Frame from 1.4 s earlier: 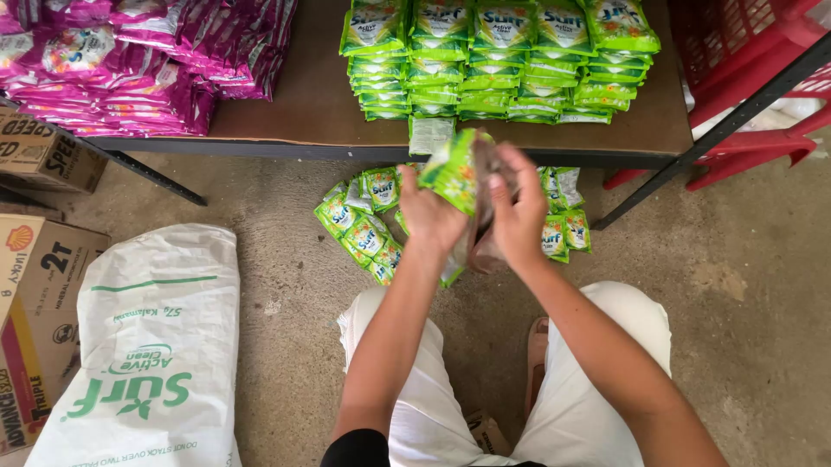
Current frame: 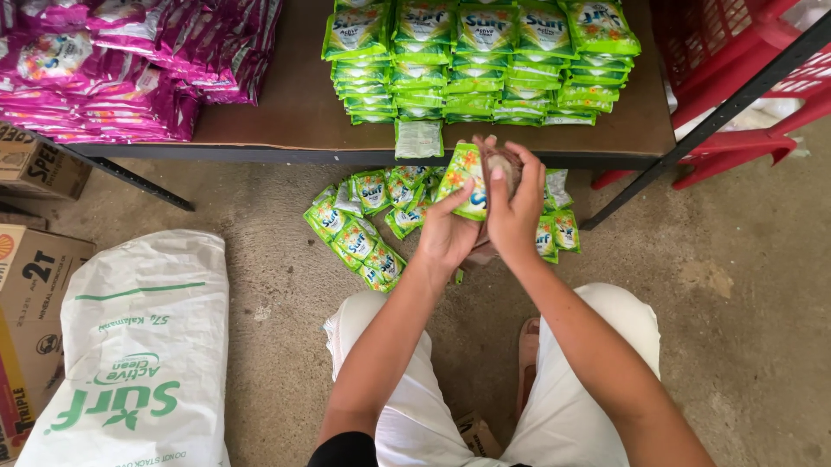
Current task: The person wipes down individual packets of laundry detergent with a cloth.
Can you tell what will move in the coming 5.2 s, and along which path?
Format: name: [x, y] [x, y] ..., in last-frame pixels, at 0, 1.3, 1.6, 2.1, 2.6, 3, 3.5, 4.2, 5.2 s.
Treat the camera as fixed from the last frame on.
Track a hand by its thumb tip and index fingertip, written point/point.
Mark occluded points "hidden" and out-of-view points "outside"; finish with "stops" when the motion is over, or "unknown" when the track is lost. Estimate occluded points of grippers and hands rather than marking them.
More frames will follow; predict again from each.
strip of green Surf detergent packets: [464, 185] [502, 190] [546, 168] [514, 186] [433, 178] [436, 198] [459, 154] [470, 149] [477, 190]
brown checked cloth: [500, 175] [553, 175] [541, 245] [540, 198] [466, 177] [493, 165] [467, 200] [480, 193] [505, 180]
left hand: [471, 179]/[483, 151] [494, 201]/[516, 198] [477, 187]/[525, 204] [515, 234]/[486, 140] [464, 174]/[451, 138] [417, 154]/[429, 140] [429, 158]/[481, 131] [442, 168]/[495, 154] [495, 211]/[506, 193]
right hand: [500, 166]/[515, 140] [525, 168]/[555, 145] [574, 148]/[567, 149] [519, 171]/[511, 161] [460, 220]/[506, 135] [544, 170]/[541, 169] [431, 248]/[454, 186] [454, 225]/[471, 175] [510, 165]/[503, 139]

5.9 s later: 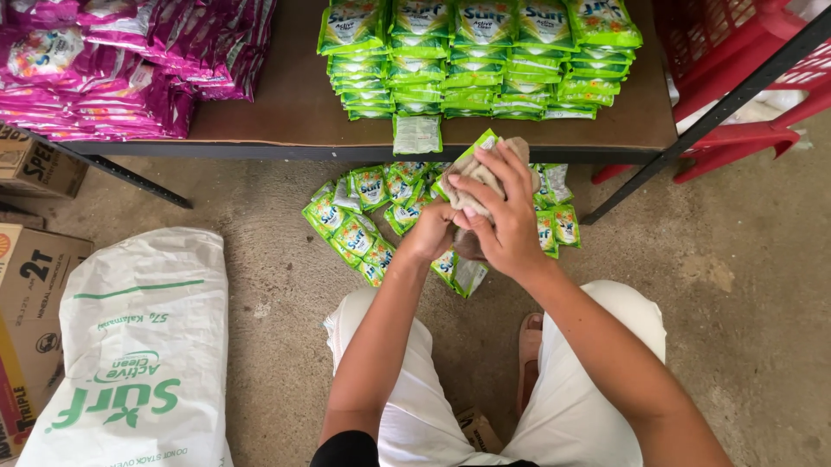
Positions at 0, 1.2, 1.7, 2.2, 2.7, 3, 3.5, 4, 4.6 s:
strip of green Surf detergent packets: [465, 166] [460, 193] [428, 179] [477, 196] [477, 174] [467, 138] [456, 155] [462, 151] [442, 184]
brown checked cloth: [480, 185] [487, 189] [542, 219] [528, 231] [568, 160] [473, 182] [474, 196] [483, 191] [508, 184]
left hand: [466, 218]/[484, 186] [429, 163]/[475, 147] [369, 144]/[435, 114] [401, 163]/[468, 161] [446, 164]/[489, 156] [446, 177]/[473, 157] [434, 174]/[472, 157] [447, 168]/[486, 154] [370, 157]/[436, 128]
right hand: [466, 203]/[456, 181] [505, 150]/[499, 133] [516, 187]/[507, 132] [512, 190]/[497, 180] [652, 134]/[618, 105] [444, 220]/[456, 167] [473, 211]/[488, 171] [490, 204]/[499, 176] [553, 149]/[526, 137]

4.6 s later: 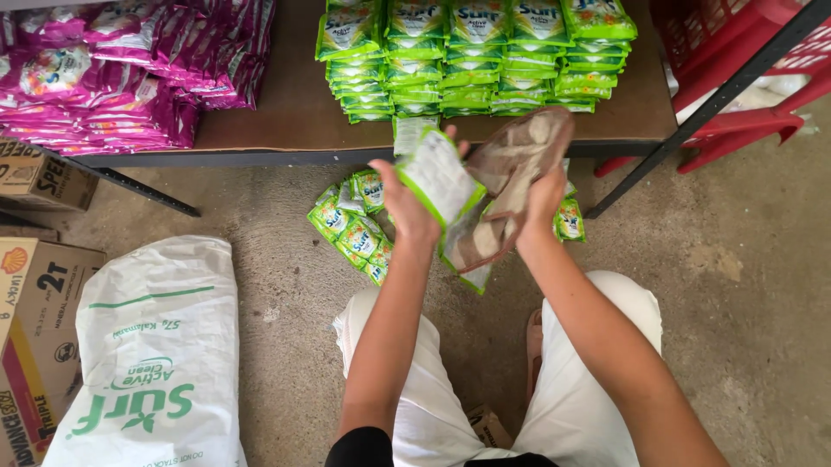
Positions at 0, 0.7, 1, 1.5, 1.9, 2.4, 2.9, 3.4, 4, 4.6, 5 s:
strip of green Surf detergent packets: [443, 184] [444, 175] [449, 176] [457, 185] [414, 201] [411, 160] [405, 178] [416, 202] [470, 172] [457, 158] [466, 159]
brown checked cloth: [510, 182] [469, 224] [483, 199] [478, 194] [506, 185] [449, 183] [445, 200] [475, 209] [525, 169] [506, 166] [495, 182]
left hand: [370, 160]/[435, 128] [384, 165]/[439, 123] [405, 159]/[447, 124] [428, 163]/[476, 149] [364, 176]/[414, 138] [413, 174]/[444, 159] [386, 162]/[435, 136] [386, 154]/[440, 132] [463, 169]/[481, 169] [426, 161]/[468, 150] [435, 178]/[472, 160]
right hand: [555, 145]/[527, 133] [479, 203]/[484, 171] [498, 172]/[496, 148] [477, 181]/[484, 146] [535, 153]/[518, 138] [430, 216]/[419, 184] [438, 221]/[435, 187] [461, 213]/[457, 195] [530, 144]/[526, 131] [497, 198]/[526, 154] [497, 172]/[481, 175]

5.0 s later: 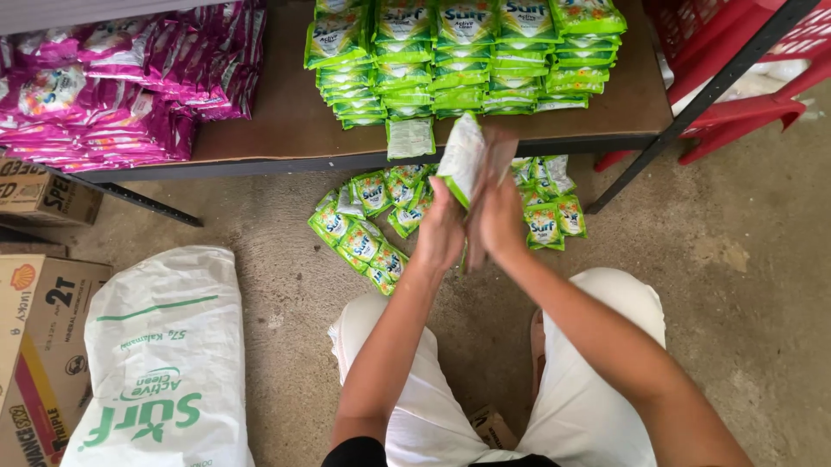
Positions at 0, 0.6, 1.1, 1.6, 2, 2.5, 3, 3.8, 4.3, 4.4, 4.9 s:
strip of green Surf detergent packets: [461, 160] [460, 152] [408, 172] [415, 171] [436, 164] [439, 170] [423, 176] [442, 172] [454, 175] [448, 169] [468, 192]
brown checked cloth: [491, 182] [468, 201] [455, 218] [446, 191] [429, 173] [454, 206] [468, 231] [418, 185] [465, 205] [454, 191] [533, 248]
left hand: [430, 179]/[468, 161] [443, 174]/[471, 158] [312, 171]/[383, 129] [401, 162]/[419, 125] [420, 162]/[460, 158] [399, 163]/[441, 135] [331, 161]/[416, 118] [412, 157]/[441, 132] [438, 185]/[469, 170] [430, 178]/[467, 163] [453, 185]/[470, 144]
right hand: [492, 171]/[478, 175] [476, 198]/[479, 175] [474, 181]/[453, 184] [468, 160]/[460, 156] [436, 212]/[431, 187] [466, 208]/[468, 178] [501, 150]/[472, 159] [483, 187]/[492, 152] [484, 192]/[471, 197] [459, 206]/[474, 167] [521, 171]/[519, 169]

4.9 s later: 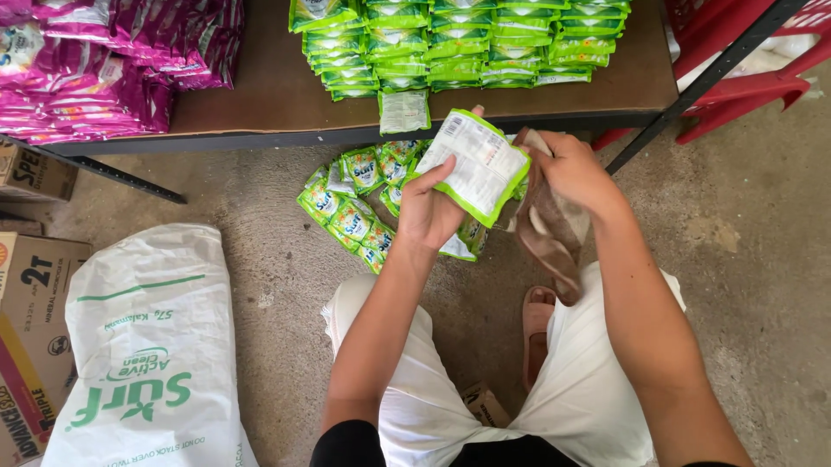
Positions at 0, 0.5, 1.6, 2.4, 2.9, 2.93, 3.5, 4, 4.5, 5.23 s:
strip of green Surf detergent packets: [471, 166] [472, 166] [587, 186] [493, 217] [487, 166] [487, 167] [484, 186] [516, 189] [458, 155] [405, 142]
brown checked cloth: [548, 221] [508, 215] stops
left hand: [455, 158]/[473, 116] [459, 167]/[477, 117] [487, 239]/[498, 243] [445, 181]/[427, 141] [490, 191]/[475, 169] [488, 188]/[476, 169] [472, 170]/[455, 165] [525, 233]/[488, 138] [480, 174]/[437, 138] [436, 153]/[369, 133]
right hand: [525, 145]/[522, 144] [530, 176]/[550, 117] [661, 156]/[622, 152] [566, 195]/[564, 176] [491, 173]/[506, 161] [490, 171]/[506, 160] [497, 151]/[496, 154] [561, 148]/[557, 149] [578, 115]/[543, 101] [477, 167]/[452, 158]

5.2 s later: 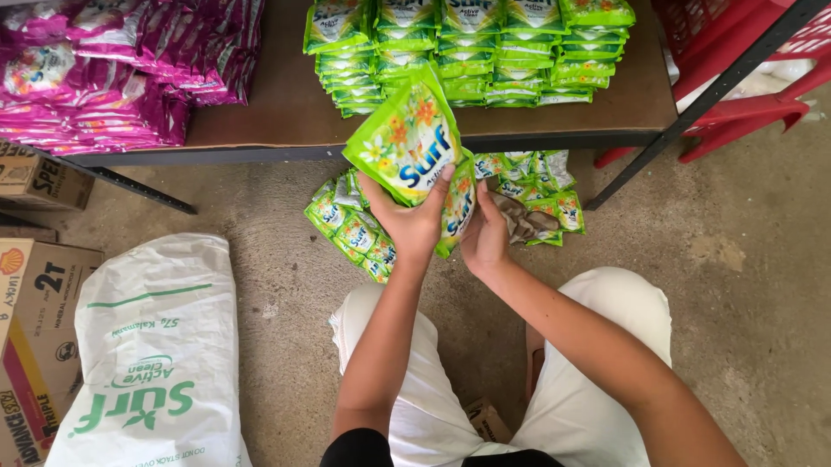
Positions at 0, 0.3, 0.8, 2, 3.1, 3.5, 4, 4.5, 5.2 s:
strip of green Surf detergent packets: [418, 158] [394, 158] [454, 187] [458, 190] [575, 142] [679, 55] [660, 58] [637, 80] [632, 80]
left hand: [449, 169]/[385, 149] [415, 158]/[359, 151] [417, 175]/[433, 167] [422, 173]/[435, 164] [489, 182]/[461, 136] [469, 170]/[441, 130] [464, 165]/[438, 130] [476, 170]/[467, 144] [475, 169]/[467, 148]
right hand: [486, 183]/[462, 174] [490, 181]/[459, 179] [473, 177]/[495, 160] [483, 189]/[491, 158] [577, 125]/[594, 114] [682, 26]/[700, 10] [675, 5]/outside [642, 32]/[647, 28] [627, 11]/outside

